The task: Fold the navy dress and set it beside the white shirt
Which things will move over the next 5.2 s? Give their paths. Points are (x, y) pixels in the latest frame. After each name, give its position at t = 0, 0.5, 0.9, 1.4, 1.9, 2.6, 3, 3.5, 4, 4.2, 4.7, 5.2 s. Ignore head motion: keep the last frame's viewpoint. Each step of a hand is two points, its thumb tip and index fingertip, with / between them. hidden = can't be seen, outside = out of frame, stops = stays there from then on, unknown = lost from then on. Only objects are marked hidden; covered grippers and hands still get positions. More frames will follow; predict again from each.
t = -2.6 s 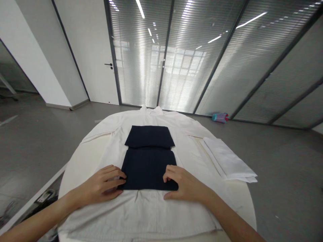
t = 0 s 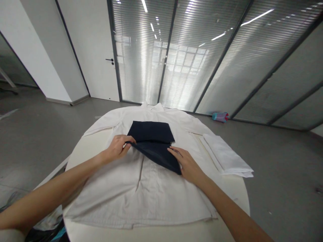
navy dress: (152, 143) (149, 149) (151, 146) (150, 145) (150, 128) (150, 131) stops
left hand: (130, 143)/(134, 144) (126, 156)/(138, 151) (130, 148)/(137, 151) (133, 148)/(135, 149) (136, 128)/(134, 130) (137, 128)/(136, 127) (140, 123)/(137, 119) (139, 120)/(137, 117) (152, 130)/(153, 123) (152, 131)/(152, 122) (149, 128)/(147, 121) (150, 128)/(148, 120)
right hand: (175, 162)/(167, 148) (177, 155)/(164, 150) (175, 151)/(168, 153) (171, 153)/(166, 152) (165, 133)/(166, 137) (167, 133)/(170, 141) (166, 124)/(167, 129) (167, 125)/(169, 124) (153, 132)/(155, 124) (154, 132)/(157, 125) (157, 130)/(160, 124) (157, 129)/(160, 123)

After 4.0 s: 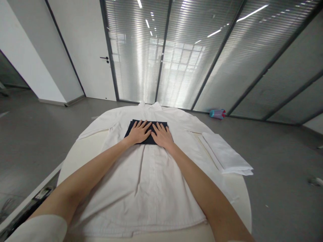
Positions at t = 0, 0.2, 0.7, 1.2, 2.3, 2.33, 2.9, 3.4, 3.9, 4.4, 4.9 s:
navy dress: (148, 132) (148, 132) (148, 132) (148, 132) (150, 132) (150, 132) (152, 124) (146, 143) (146, 145) (215, 140) (230, 148)
left hand: (150, 131)/(151, 123) (150, 132)/(150, 123) (147, 129)/(145, 121) (148, 128)/(146, 121) (147, 146)/(153, 137) (147, 146)/(153, 136) (148, 124)/(153, 119) (141, 125)/(141, 123) (126, 138)/(134, 126) (197, 118)/(199, 114) (223, 125)/(226, 127)
right hand: (152, 132)/(153, 124) (152, 132)/(155, 125) (155, 131)/(158, 124) (156, 130)/(158, 123) (165, 132)/(161, 131) (165, 134)/(160, 133) (163, 132)/(160, 121) (162, 129)/(159, 128) (163, 136)/(161, 131) (238, 153)/(237, 148) (245, 166)/(247, 164)

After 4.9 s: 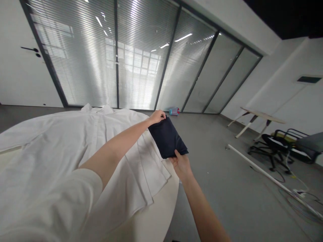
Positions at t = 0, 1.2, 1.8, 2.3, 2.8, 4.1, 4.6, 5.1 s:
white button-up shirt: (83, 153) (83, 153) (73, 167) (92, 159) hidden (97, 162) (98, 161) (100, 159)
left hand: (163, 119)/(166, 121) (141, 132)/(143, 131) (69, 138)/(73, 138) (68, 138)/(72, 137) stops
right hand: (174, 149)/(177, 147) (165, 140)/(169, 135) (142, 120)/(141, 119) (155, 124)/(157, 123) unknown

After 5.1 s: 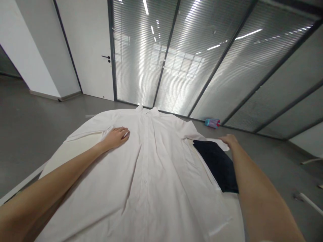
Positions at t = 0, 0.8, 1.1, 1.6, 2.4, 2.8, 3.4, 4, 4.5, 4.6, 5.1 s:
white button-up shirt: (145, 159) (142, 171) (143, 173) (141, 174) (143, 175) (143, 175) (142, 176) (144, 167) stops
left hand: (128, 136)/(130, 134) outside/(64, 229) outside/(56, 238) outside/(39, 237) outside/(21, 240) outside outside (126, 144)/(125, 134) (128, 147)/(128, 137) (124, 146)/(125, 138) (136, 124)/(134, 119)
right hand: (217, 132)/(218, 132) outside/(196, 224) (205, 241)/(200, 232) outside/(208, 236) (228, 238)/(218, 221) outside/(227, 241) (233, 236)/(224, 234) (167, 151)/(170, 143) (165, 152)/(170, 144) (168, 151)/(173, 144) (147, 127)/(152, 123)

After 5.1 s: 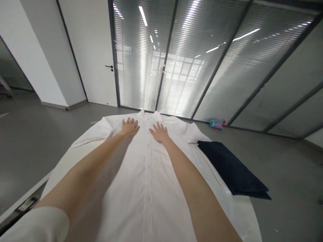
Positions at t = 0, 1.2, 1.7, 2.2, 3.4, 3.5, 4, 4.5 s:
left hand: (139, 127)/(137, 123) (143, 117)/(139, 110) (142, 116)/(141, 116) (134, 111)/(133, 110) (130, 112)/(139, 110) (129, 116)/(138, 113) (123, 115)/(129, 112) (120, 120)/(129, 114)
right hand: (150, 130)/(155, 126) (155, 131)/(158, 127) (162, 117)/(160, 117) (175, 121)/(169, 122) (168, 119)/(157, 116) (169, 121)/(158, 118) (177, 120)/(168, 117) (182, 126)/(172, 122)

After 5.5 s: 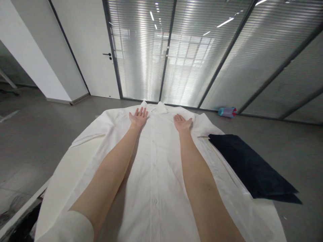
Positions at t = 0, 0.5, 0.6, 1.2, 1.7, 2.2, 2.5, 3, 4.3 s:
left hand: (129, 113)/(137, 108) (141, 111)/(152, 109) (137, 112)/(149, 110) (153, 118)/(153, 112) (138, 111)/(138, 113) (142, 106)/(146, 110) (124, 107)/(130, 106) (112, 109)/(120, 104) (145, 110)/(143, 112)
right hand: (191, 117)/(180, 113) (172, 113)/(162, 111) (178, 113)/(168, 111) (157, 121)/(157, 115) (174, 118)/(173, 121) (163, 108)/(158, 114) (184, 112)/(174, 112) (201, 117)/(190, 113) (183, 108)/(172, 110)

